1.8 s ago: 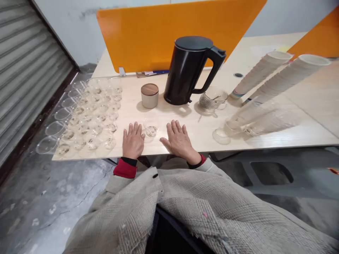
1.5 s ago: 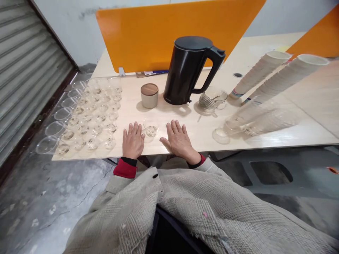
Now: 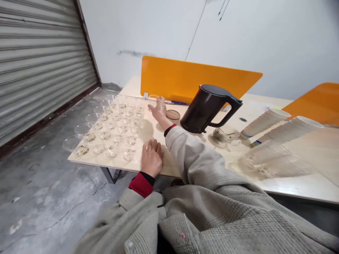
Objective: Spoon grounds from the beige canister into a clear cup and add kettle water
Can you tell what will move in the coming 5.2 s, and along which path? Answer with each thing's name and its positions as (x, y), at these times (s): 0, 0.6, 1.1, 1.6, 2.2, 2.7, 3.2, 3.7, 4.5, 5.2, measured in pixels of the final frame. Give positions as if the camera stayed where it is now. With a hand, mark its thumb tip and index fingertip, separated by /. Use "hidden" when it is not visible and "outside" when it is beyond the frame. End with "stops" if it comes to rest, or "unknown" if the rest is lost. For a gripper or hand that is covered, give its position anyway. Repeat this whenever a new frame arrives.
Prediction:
clear plastic cup: hidden hidden hidden hidden hidden hidden (264, 160) (214, 149) (175, 138) (175, 138)
right hand: (149, 106)/(159, 95) (151, 109)/(157, 102) (149, 109)/(154, 102) (150, 109)/(154, 102) (147, 111)/(156, 99) (177, 133)/(175, 124) (251, 162)/(249, 160) (209, 147)/(205, 151) (175, 141)/(174, 136) (166, 119)/(173, 108)

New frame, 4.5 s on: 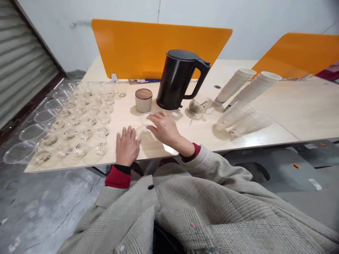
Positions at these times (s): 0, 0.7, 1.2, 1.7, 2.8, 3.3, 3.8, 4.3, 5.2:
beige canister: (144, 103) (141, 104) (162, 92) (152, 144) stops
round wooden lid: (144, 94) (141, 94) (169, 78) (156, 135) (177, 126) (180, 131) stops
long gold spoon: (202, 104) (202, 104) (202, 104) (202, 104) (202, 104) (202, 104) (204, 103) (200, 122) (166, 134)
left hand: (138, 139)/(134, 129) (138, 139)/(136, 130) (138, 138)/(134, 129) (156, 154)/(145, 130) (157, 149)/(142, 130) (156, 150)/(141, 131) (158, 152)/(141, 131) stops
right hand: (148, 124)/(147, 119) (137, 102)/(143, 88) (159, 91)/(169, 64) (150, 146)/(155, 122) (168, 128)/(175, 117) (197, 109)/(208, 101) (209, 101)/(204, 102) (220, 121)/(208, 121) (164, 133)/(162, 140)

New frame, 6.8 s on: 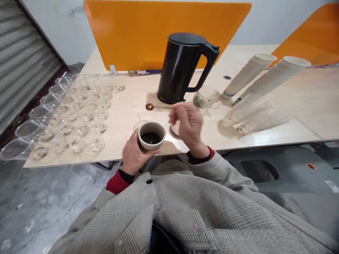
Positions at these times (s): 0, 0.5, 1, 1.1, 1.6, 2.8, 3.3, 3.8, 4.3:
beige canister: (151, 138) (151, 137) (150, 137) (150, 137) (149, 137) (146, 142) (145, 140) (166, 115) (145, 98)
round wooden lid: (175, 129) (175, 129) (175, 129) (175, 129) (175, 129) (146, 137) (146, 136) (176, 104) (145, 88)
long gold spoon: (168, 108) (159, 113) (213, 89) (231, 85) (216, 97) (209, 99) (209, 99) hidden hidden
left hand: (159, 150)/(140, 128) (158, 149)/(140, 128) (156, 148)/(139, 128) (156, 148)/(139, 128) (155, 148)/(138, 127) (155, 147)/(140, 127) (155, 149)/(139, 128) (159, 154)/(147, 131) (156, 151)/(152, 142)
right hand: (181, 105)/(172, 110) (166, 113)/(160, 115) (237, 89)/(222, 93) (252, 85)/(239, 88) (216, 99)/(219, 92) (137, 149)/(138, 125) (141, 152)/(136, 127) (165, 117)/(166, 90) (141, 97)/(140, 82)

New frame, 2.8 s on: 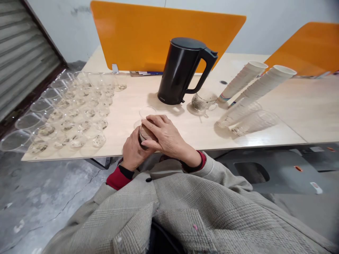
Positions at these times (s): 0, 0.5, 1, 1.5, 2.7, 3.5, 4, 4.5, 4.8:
beige canister: (146, 140) (145, 137) (168, 113) (146, 97) (143, 98) stops
round wooden lid: (148, 133) (148, 132) (177, 103) (147, 88) (143, 89) stops
black electric kettle: (179, 71) (179, 71) (179, 71) (179, 71) (179, 71) (179, 71) (185, 83) (193, 98) (198, 109)
left hand: (155, 145)/(141, 125) (155, 146)/(140, 126) (159, 151)/(148, 129) (155, 148)/(152, 140) (156, 148)/(153, 140) (153, 145)/(150, 137) (149, 141)/(148, 135) (151, 141)/(149, 135) (167, 140)/(160, 123)
right hand: (138, 145)/(140, 122) (142, 148)/(138, 124) (166, 115)/(168, 89) (142, 96)/(142, 82) (140, 101)/(135, 86) (191, 69)/(197, 47) unknown

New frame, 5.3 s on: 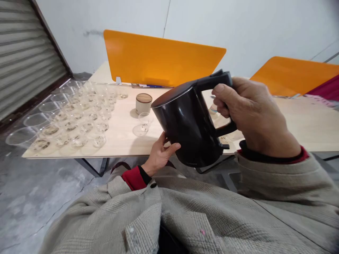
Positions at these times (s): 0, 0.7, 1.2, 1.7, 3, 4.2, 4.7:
black electric kettle: (188, 126) (187, 127) (185, 126) (184, 126) (183, 125) hidden (175, 90)
left hand: (182, 143)/(176, 132) (177, 139)/(177, 134) (175, 138)/(177, 134) (176, 139)/(177, 133) (176, 140)/(175, 133) (137, 132)/(136, 130) (136, 131)/(135, 129)
right hand: (213, 89)/(217, 100) (189, 84)/(191, 94) (186, 85)/(187, 94) (186, 85)/(188, 94) (192, 86)/(192, 94) unknown

